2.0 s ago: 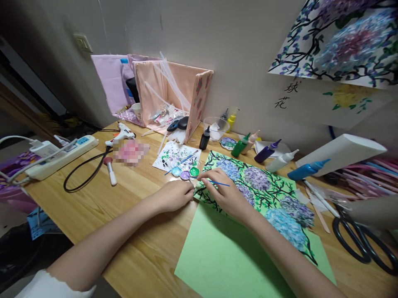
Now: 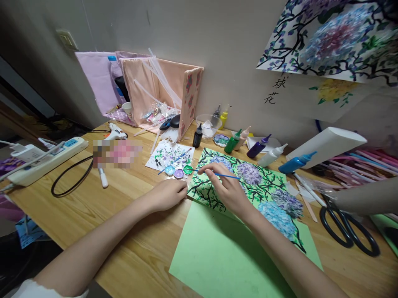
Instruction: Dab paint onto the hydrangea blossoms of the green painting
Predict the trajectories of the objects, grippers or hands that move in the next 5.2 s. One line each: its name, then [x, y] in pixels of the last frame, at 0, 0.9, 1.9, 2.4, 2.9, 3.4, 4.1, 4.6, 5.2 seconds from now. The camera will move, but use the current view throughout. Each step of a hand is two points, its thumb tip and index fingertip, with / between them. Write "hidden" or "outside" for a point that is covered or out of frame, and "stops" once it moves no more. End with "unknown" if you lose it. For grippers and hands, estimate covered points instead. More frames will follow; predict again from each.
thin blue paintbrush: [217, 174] [222, 172] [220, 174] [221, 174] [220, 175] [206, 182] [223, 179] [218, 192] [219, 191]
right hand: [207, 171]/[199, 175] [213, 165]/[211, 178] [207, 169]/[207, 180] [207, 169]/[207, 179] [208, 170]/[206, 181] [197, 181]/[191, 181] [215, 175]/[211, 179] [207, 185]/[203, 189] [208, 184]/[204, 190]

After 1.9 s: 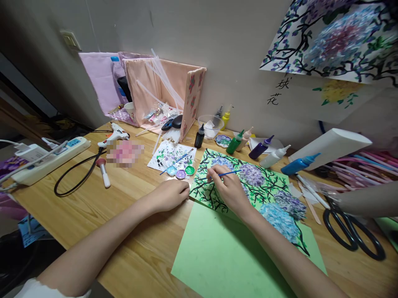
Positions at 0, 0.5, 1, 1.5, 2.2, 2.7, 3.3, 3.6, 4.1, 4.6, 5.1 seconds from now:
thin blue paintbrush: [223, 175] [224, 175] [223, 176] [209, 183] [226, 180] [221, 193] [221, 192] [223, 192] [223, 190] [203, 176] [228, 196]
right hand: [209, 170]/[209, 181] [210, 169]/[209, 180] [210, 171]/[209, 182] [199, 182]/[194, 182] [217, 176]/[213, 180] [210, 186]/[206, 190] [210, 185]/[206, 191] [211, 185]/[206, 190] [212, 184]/[207, 189] [194, 174]/[188, 179] [216, 190]/[210, 189]

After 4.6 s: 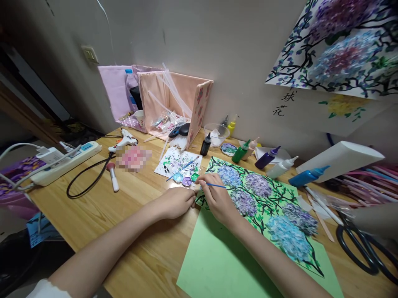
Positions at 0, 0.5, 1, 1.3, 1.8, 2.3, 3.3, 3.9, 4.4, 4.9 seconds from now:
thin blue paintbrush: [210, 184] [235, 206] [233, 208] [233, 207] [232, 207] [234, 205] [244, 210] [239, 210] stops
right hand: [201, 182]/[196, 187] [224, 199]/[218, 198] [222, 202]/[218, 200] [222, 202]/[217, 201] [222, 202]/[217, 201] [225, 202]/[219, 200] [230, 201]/[223, 199] [227, 204]/[221, 203] stops

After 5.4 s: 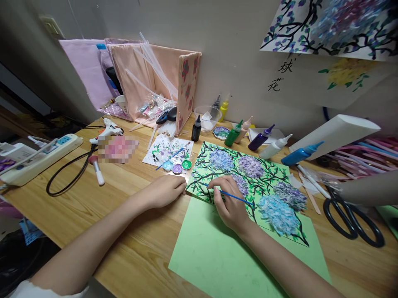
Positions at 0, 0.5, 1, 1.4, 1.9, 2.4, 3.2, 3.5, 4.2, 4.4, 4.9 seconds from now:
thin blue paintbrush: [228, 195] [229, 197] [201, 170] [208, 174] [228, 188] [228, 187] [229, 188] [232, 190] [213, 178] [232, 200] [232, 195]
right hand: [216, 189]/[210, 190] [216, 191]/[209, 190] [190, 170]/[185, 170] [196, 171]/[190, 170] [216, 182]/[210, 183] [216, 182]/[209, 184] [217, 183]/[210, 184] [217, 184]/[210, 183] [202, 174]/[194, 175] [218, 189]/[212, 187] [220, 188]/[214, 187]

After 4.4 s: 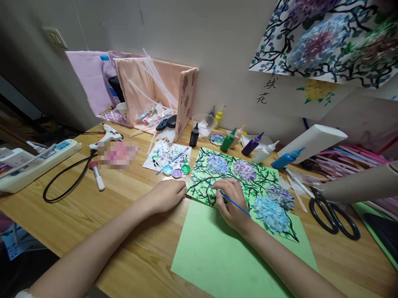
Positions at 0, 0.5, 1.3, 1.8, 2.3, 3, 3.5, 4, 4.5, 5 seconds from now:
thin blue paintbrush: [230, 200] [230, 196] [230, 195] [203, 180] [234, 195] [232, 198] [231, 195] [232, 195] [218, 183] [208, 180]
right hand: [218, 191]/[212, 189] [219, 190]/[214, 189] [220, 190]/[215, 189] [193, 178]/[187, 178] [220, 187]/[212, 184] [221, 190]/[216, 189] [221, 188]/[216, 188] [221, 188]/[215, 188] [208, 180]/[201, 179] [200, 179]/[193, 179]

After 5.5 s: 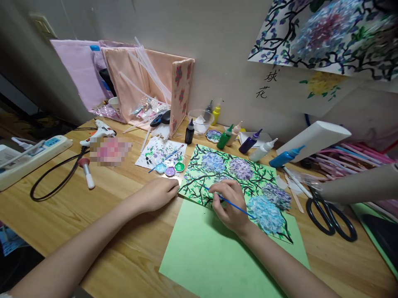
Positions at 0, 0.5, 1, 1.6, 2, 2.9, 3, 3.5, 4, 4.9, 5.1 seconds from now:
thin blue paintbrush: [228, 201] [228, 200] [228, 200] [230, 199] [231, 201] [225, 193] [209, 181] [208, 181] [233, 205] stops
right hand: [215, 194]/[210, 193] [214, 194]/[208, 194] [215, 193]/[210, 193] [217, 193]/[211, 194] [216, 193]/[210, 193] [211, 186]/[201, 187] [197, 178]/[188, 179] [199, 177]/[190, 176] [219, 196]/[214, 194] stops

